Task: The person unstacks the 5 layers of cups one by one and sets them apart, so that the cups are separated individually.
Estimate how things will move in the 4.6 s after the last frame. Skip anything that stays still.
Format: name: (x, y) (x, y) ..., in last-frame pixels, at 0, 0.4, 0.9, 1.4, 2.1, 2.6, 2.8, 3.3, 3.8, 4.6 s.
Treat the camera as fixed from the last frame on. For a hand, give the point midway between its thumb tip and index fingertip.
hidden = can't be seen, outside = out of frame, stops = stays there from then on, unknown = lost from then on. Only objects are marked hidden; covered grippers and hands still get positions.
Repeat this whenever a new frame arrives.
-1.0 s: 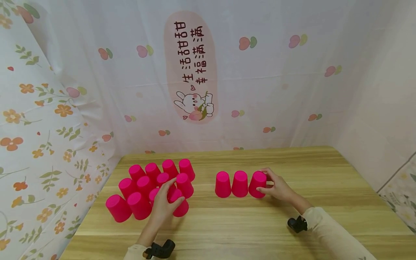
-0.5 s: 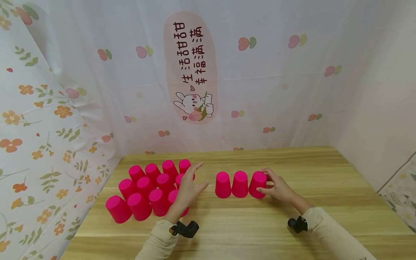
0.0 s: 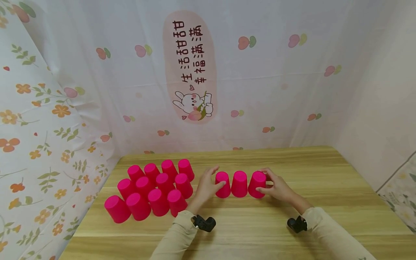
pink plastic cup: (223, 185) (222, 185) (215, 181) (203, 172) (202, 170) stops
left hand: (225, 175) (226, 178) (217, 174) (205, 165) (202, 164) (203, 162) (205, 156) (224, 155) (240, 168) (245, 179)

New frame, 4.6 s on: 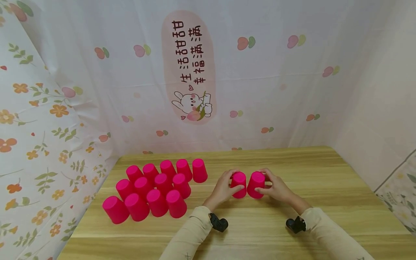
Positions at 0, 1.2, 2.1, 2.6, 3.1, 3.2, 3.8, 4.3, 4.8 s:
pink plastic cup: (239, 185) (211, 184) (198, 186) stops
pink plastic cup: (256, 185) (256, 185) (256, 185) (256, 186) (256, 185) (256, 185) (229, 184) (204, 197) (196, 202)
left hand: (245, 179) (218, 179) (201, 180) stops
right hand: (259, 183) (259, 183) (259, 182) (259, 183) (258, 182) (257, 182) (231, 181) (205, 194) (196, 199)

